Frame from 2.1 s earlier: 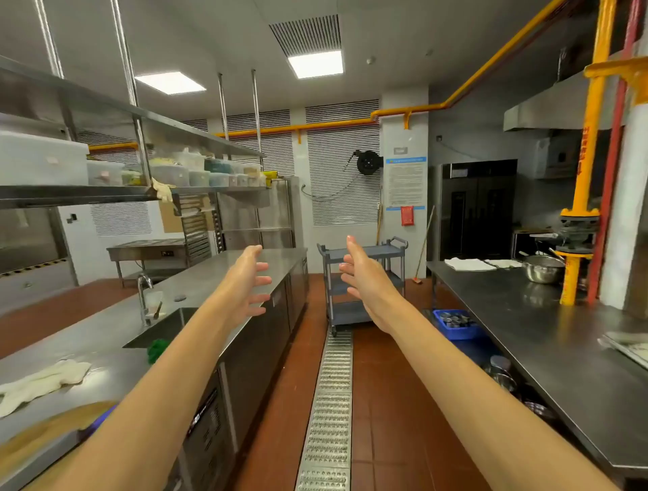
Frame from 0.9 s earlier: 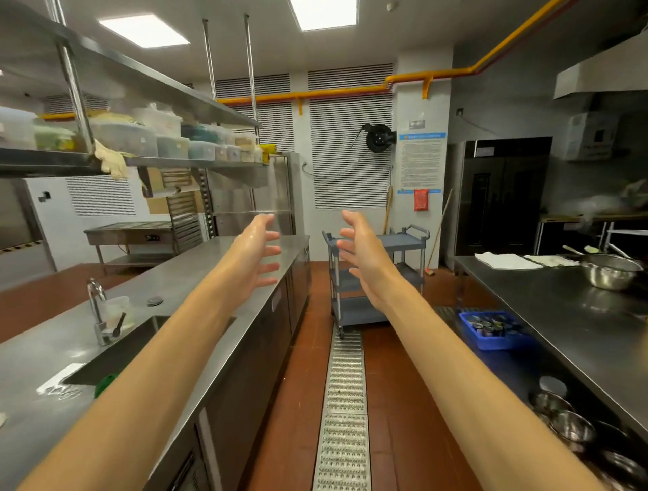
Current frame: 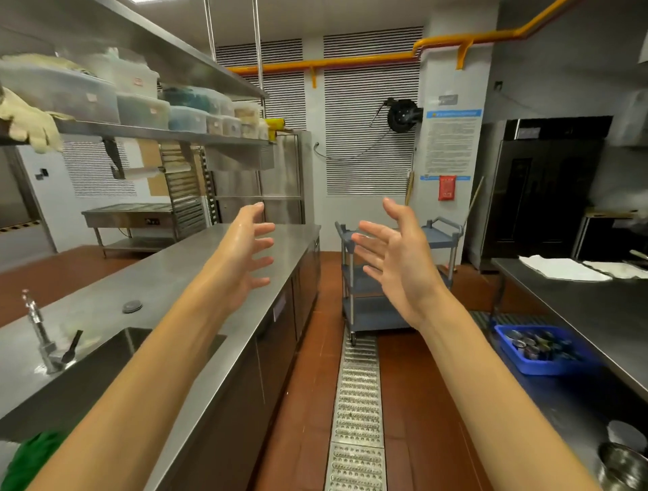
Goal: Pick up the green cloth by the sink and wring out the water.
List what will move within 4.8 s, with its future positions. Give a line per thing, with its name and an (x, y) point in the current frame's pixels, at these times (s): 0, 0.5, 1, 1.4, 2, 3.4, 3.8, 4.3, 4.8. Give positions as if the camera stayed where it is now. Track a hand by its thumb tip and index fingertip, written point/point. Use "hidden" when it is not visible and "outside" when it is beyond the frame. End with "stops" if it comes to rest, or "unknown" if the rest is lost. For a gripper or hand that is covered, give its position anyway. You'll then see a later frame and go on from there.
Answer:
green cloth: (32, 461) (32, 461) (32, 461) (32, 461) (32, 461) (34, 453) (40, 447) (38, 361) (85, 332)
left hand: (260, 207)/(278, 226) (244, 190)/(252, 203) (175, 207)/(179, 219) (117, 213)/(118, 226) (11, 263)/(15, 278) outside/(24, 433) outside/(18, 436) (11, 387)/(19, 402) (76, 334)/(104, 336)
right hand: (382, 203)/(356, 218) (311, 182)/(303, 189) (237, 197)/(223, 207) (185, 199)/(166, 208) (92, 241)/(72, 256) (23, 439)/(22, 450) (44, 420)/(41, 417) (37, 332)/(23, 329) (80, 281)/(67, 278)

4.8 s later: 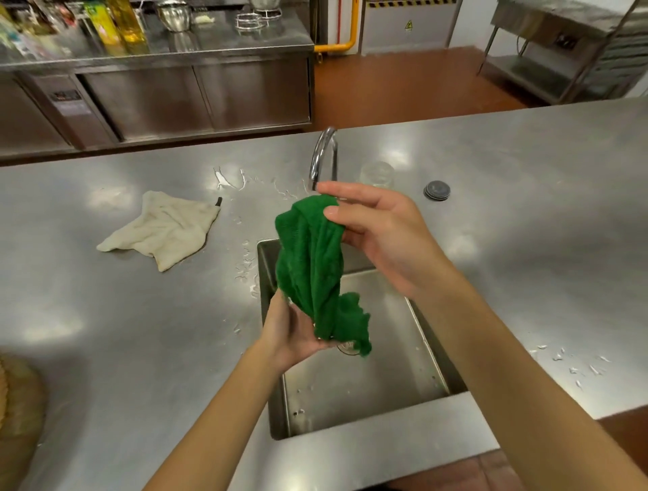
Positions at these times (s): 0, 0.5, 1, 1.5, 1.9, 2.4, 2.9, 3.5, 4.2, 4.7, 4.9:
green cloth: (317, 271) (380, 319) (365, 307) (380, 257) (379, 256) (372, 271) (374, 265) (371, 258) (365, 251) (422, 274) (515, 288)
left hand: (303, 272)/(338, 286) (364, 272)/(371, 285) (346, 262)/(350, 269) (317, 278)/(334, 292) (341, 263)/(373, 266) (357, 251)/(373, 234) (370, 223)/(373, 251) (352, 228)/(356, 247) (328, 223)/(337, 231) (375, 259)/(375, 246) (439, 288)/(443, 259)
right hand: (329, 214)/(319, 191) (365, 284)/(364, 266) (364, 301)/(367, 282) (365, 256)/(372, 212) (378, 233)/(382, 206) (389, 244)/(383, 214) (384, 228)/(377, 249) (378, 228)/(379, 252) (351, 262)/(372, 222) (470, 242)/(478, 233) (558, 243)/(560, 236)

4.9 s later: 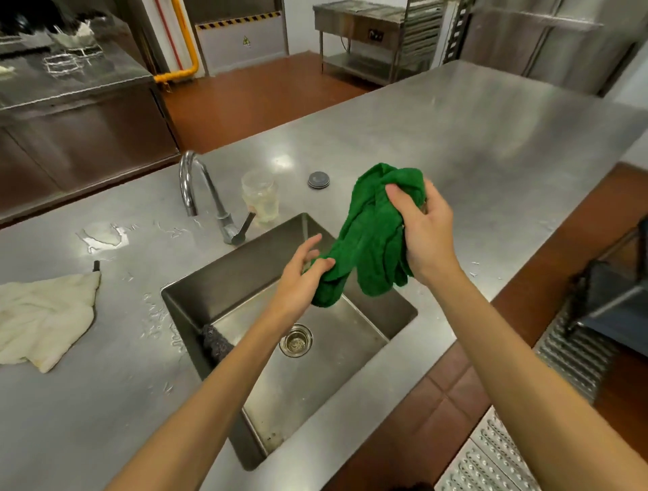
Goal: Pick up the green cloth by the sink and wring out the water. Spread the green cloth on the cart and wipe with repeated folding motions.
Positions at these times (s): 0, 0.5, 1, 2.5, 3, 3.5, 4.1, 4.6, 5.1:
green cloth: (375, 233) (566, 250) outside outside outside outside outside outside outside
left hand: (330, 258)/(325, 233) (552, 247)/(540, 204) outside outside outside outside outside outside outside
right hand: (387, 188)/(388, 183) (583, 199)/(582, 190) outside outside outside outside outside outside outside

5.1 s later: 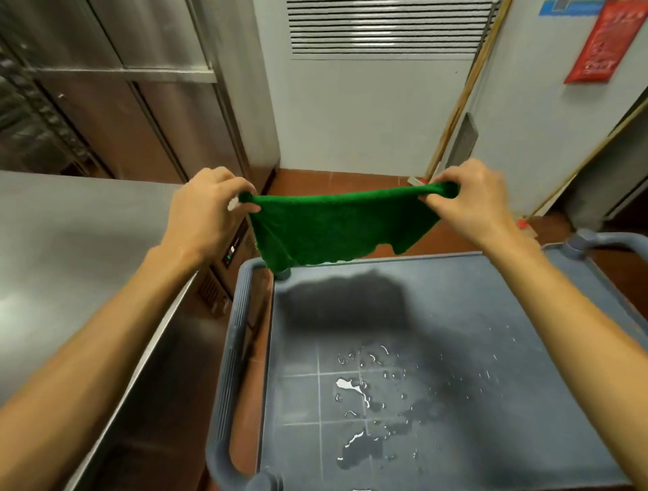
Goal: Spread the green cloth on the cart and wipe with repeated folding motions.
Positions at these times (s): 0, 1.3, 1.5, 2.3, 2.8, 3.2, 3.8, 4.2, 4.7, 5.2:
green cloth: (342, 227) (345, 322) (345, 325) (345, 379) (350, 418) (355, 443) outside (367, 483) (361, 440) (355, 435)
left hand: (256, 206)/(249, 193) (298, 382)/(297, 381) (296, 385)/(294, 389) (292, 449)/(294, 443) outside/(290, 485) outside outside (286, 479)/(287, 470) (291, 400)/(287, 397) (320, 456)/(310, 439)
right hand: (428, 191)/(432, 183) (422, 388)/(390, 356) (424, 392)/(393, 362) (442, 471)/(408, 429) outside/(419, 468) outside/(433, 482) outside (462, 465)/(437, 455) (411, 387)/(398, 380) (404, 426)/(390, 420)

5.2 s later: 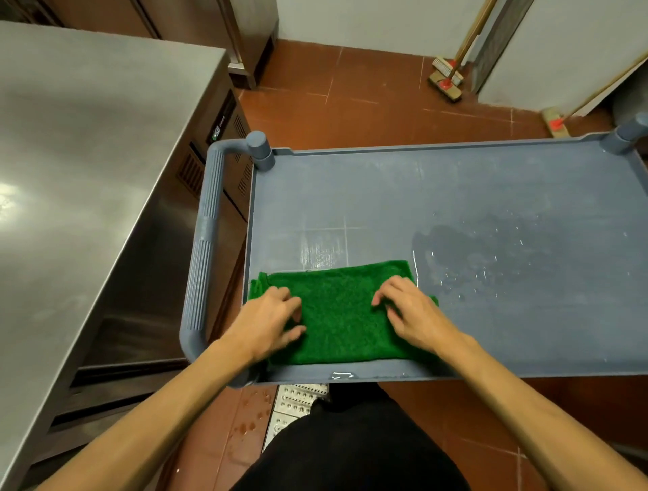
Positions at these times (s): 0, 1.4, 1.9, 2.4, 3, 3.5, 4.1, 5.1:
green cloth: (339, 314) (342, 319) (345, 344) (348, 351) (349, 346) (347, 353) (351, 326) (452, 137)
left hand: (302, 329)/(294, 314) (311, 354)/(303, 351) (313, 368)/(304, 365) (326, 397)/(335, 361) (332, 381)/(346, 359) (290, 401)/(307, 367) (272, 321)/(290, 302) (384, 114)/(386, 111)
right hand: (390, 308)/(376, 303) (388, 345)/(385, 332) (392, 366)/(393, 357) (367, 394)/(359, 352) (359, 385)/(350, 357) (414, 390)/(397, 364) (434, 315)/(422, 302) (528, 107)/(516, 103)

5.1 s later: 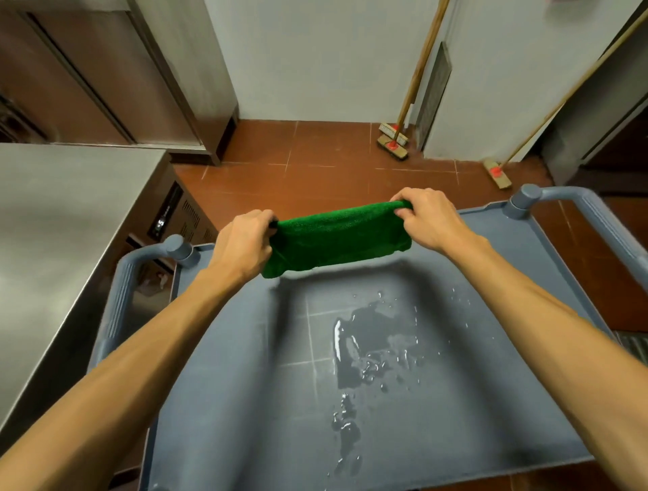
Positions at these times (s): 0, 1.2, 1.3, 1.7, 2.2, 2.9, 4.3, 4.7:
green cloth: (338, 239) (355, 263) (356, 269) (360, 303) (361, 362) (361, 438) (364, 472) (358, 481)
left hand: (269, 226)/(273, 222) (304, 303)/(308, 286) (303, 309)/(308, 290) (300, 345)/(307, 327) (296, 406)/(302, 388) (299, 484)/(296, 473) outside/(323, 490) outside
right hand: (401, 208)/(392, 203) (412, 286)/(394, 267) (412, 291)/(396, 274) (418, 331)/(402, 312) (426, 394)/(409, 369) (437, 466)/(416, 436) (392, 483)/(404, 490) outside/(388, 477)

